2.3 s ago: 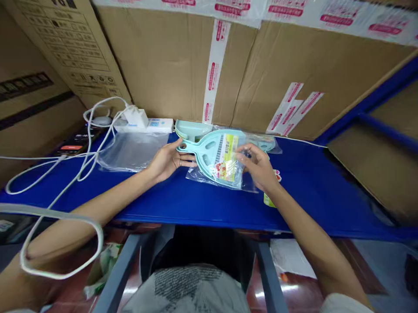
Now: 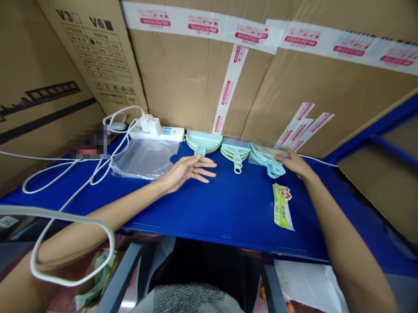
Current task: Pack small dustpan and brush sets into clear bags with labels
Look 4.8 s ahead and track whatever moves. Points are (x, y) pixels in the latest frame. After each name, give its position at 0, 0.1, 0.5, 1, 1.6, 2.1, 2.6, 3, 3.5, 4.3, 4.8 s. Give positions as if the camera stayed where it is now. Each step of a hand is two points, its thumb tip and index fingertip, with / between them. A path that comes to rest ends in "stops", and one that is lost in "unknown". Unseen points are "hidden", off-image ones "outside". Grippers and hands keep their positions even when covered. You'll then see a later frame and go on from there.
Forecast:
bagged blue dustpan and brush set: hidden (267, 156) (268, 156) (280, 161) stops
light blue dustpan: (204, 141) (204, 141) (204, 141) (204, 141) (205, 143) (204, 143) (206, 133) (254, 214) (246, 196) (189, 193) (196, 191)
light green dustpan: hidden hidden hidden hidden hidden hidden (209, 144) hidden hidden (242, 196) (244, 195)
left hand: (204, 154)/(214, 162) (204, 153)/(214, 162) (203, 154)/(206, 161) (202, 154)/(203, 161) (202, 162)/(201, 155) (202, 160)/(198, 159) (198, 150)/(193, 153) (228, 269)/(234, 272) (255, 242)/(252, 242) (180, 240)/(188, 244) (188, 235)/(195, 233)

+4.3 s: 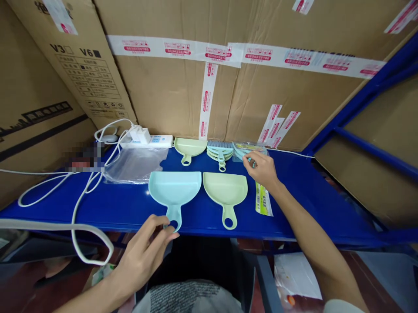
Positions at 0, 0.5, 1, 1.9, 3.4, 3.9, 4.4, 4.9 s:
light blue dustpan: (175, 190) (182, 188) stops
light blue hand brush: (220, 150) (220, 150) (220, 150) hidden (194, 150) (163, 127) (169, 135) (172, 136)
green brush with gray bristles: hidden hidden hidden hidden (189, 143) (147, 114) (155, 118) (157, 121)
left hand: (167, 230)/(174, 232) (175, 227)/(181, 224) (175, 225)/(181, 222) (247, 115)/(255, 115) (187, 152)/(181, 134) (150, 121)/(149, 120) (154, 124)/(152, 122) (159, 128)/(156, 125)
right hand: (243, 157)/(243, 163) (229, 196)/(223, 180) (231, 195)/(225, 179) (214, 160)/(215, 152) (226, 147)/(224, 154) (185, 162)/(184, 147) (202, 150)/(203, 143) (215, 164)/(214, 154)

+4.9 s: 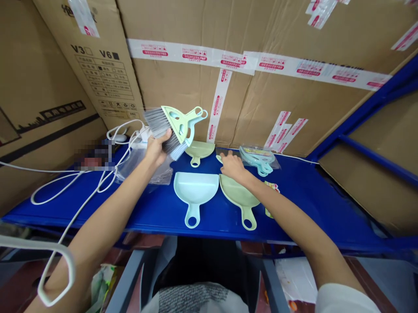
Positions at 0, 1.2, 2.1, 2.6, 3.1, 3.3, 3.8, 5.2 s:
light blue hand brush: (184, 139) (210, 170) (192, 139) (194, 141) (195, 143) (195, 142) (195, 143) (219, 156)
green brush with gray bristles: (172, 124) (217, 152) (242, 186) (240, 192) stops
left hand: (174, 131)/(170, 128) (199, 144)/(202, 152) (178, 131)/(180, 133) (180, 132)/(182, 134) (182, 134)/(183, 138) (182, 134)/(183, 138) (182, 134)/(183, 138) (204, 149)/(201, 153)
right hand: (224, 168)/(222, 158) (232, 155)/(231, 158) (254, 196)/(245, 191) (238, 234)/(236, 206) (252, 220)/(240, 208) (252, 220)/(240, 210) (244, 218)/(242, 220) (234, 164)/(233, 156)

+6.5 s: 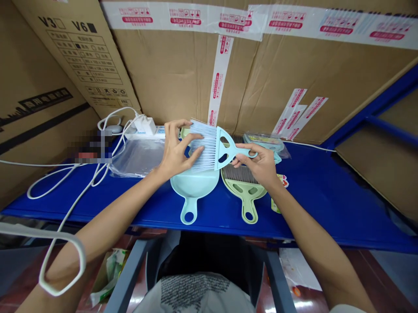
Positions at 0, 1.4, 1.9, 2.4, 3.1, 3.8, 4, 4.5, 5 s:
light blue hand brush: (218, 148) (220, 150) (215, 154) (212, 155) (214, 152) (204, 158) (191, 178) (192, 182) (191, 182)
left hand: (203, 146)/(201, 138) (205, 148)/(206, 146) (206, 151)/(207, 152) (204, 153)/(206, 152) (197, 148)/(198, 146) (177, 128)/(178, 118) (179, 129)/(179, 121) (182, 129)/(182, 123) (182, 130)/(183, 124)
right hand: (235, 153)/(234, 146) (237, 153)/(236, 147) (231, 158)/(230, 151) (226, 161)/(225, 153) (226, 158)/(227, 151) (221, 169)/(214, 165) (191, 195)/(184, 190) (192, 212)/(184, 197) (190, 214)/(183, 200)

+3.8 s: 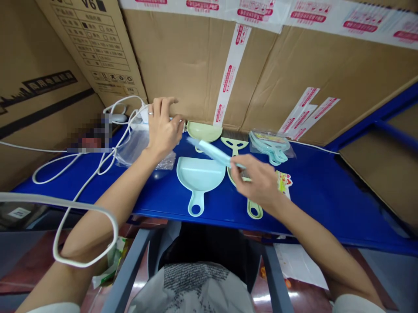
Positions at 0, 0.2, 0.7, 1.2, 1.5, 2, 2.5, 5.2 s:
light blue hand brush: (214, 153) (200, 172) (199, 175) stops
yellow-green paper label: (283, 184) (283, 184) (283, 184) (283, 184) (283, 184) (283, 184) (284, 189) (207, 166)
left hand: (186, 121)/(188, 110) (189, 122)/(189, 114) (192, 122)/(191, 116) (192, 123)/(193, 117) (196, 126)/(197, 119) (201, 133)/(201, 124) (201, 133)/(199, 128) (206, 169)/(211, 164)
right hand: (232, 164)/(225, 160) (200, 189)/(193, 184) (198, 205)/(191, 190) (197, 207)/(191, 194) (199, 207)/(190, 194) (220, 214)/(219, 195) (280, 175)/(285, 166) (288, 156)/(288, 157)

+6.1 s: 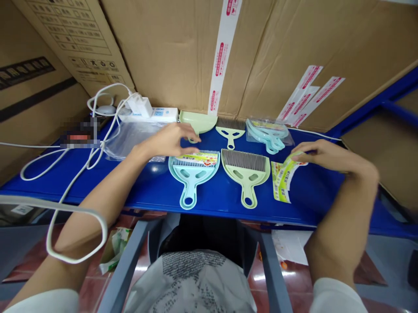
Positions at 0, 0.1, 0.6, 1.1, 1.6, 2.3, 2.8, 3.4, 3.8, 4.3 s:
yellow-green paper label: (197, 158) (197, 158) (197, 158) (197, 158) (197, 158) (197, 158) (193, 158) (192, 160) (193, 161) (189, 163)
yellow-green paper label: (291, 166) (300, 162) (244, 161) (243, 160) (244, 160) hidden hidden hidden (244, 162) (244, 162)
left hand: (198, 151)/(199, 146) (195, 135)/(193, 136) (195, 136)/(192, 141) (195, 137)/(191, 141) (194, 137)/(191, 141) (191, 130)/(188, 134) (188, 124)/(184, 131) (188, 125)/(185, 133) (189, 126)/(185, 134) (183, 111)/(184, 119)
right hand: (279, 150)/(280, 146) (278, 148)/(277, 143) (252, 156)/(252, 155) (245, 163)/(241, 159) (247, 163)/(242, 157) (210, 189)/(194, 144) (209, 188)/(192, 145) (202, 192)/(190, 145) (181, 221)/(187, 211) (196, 221)/(196, 227)

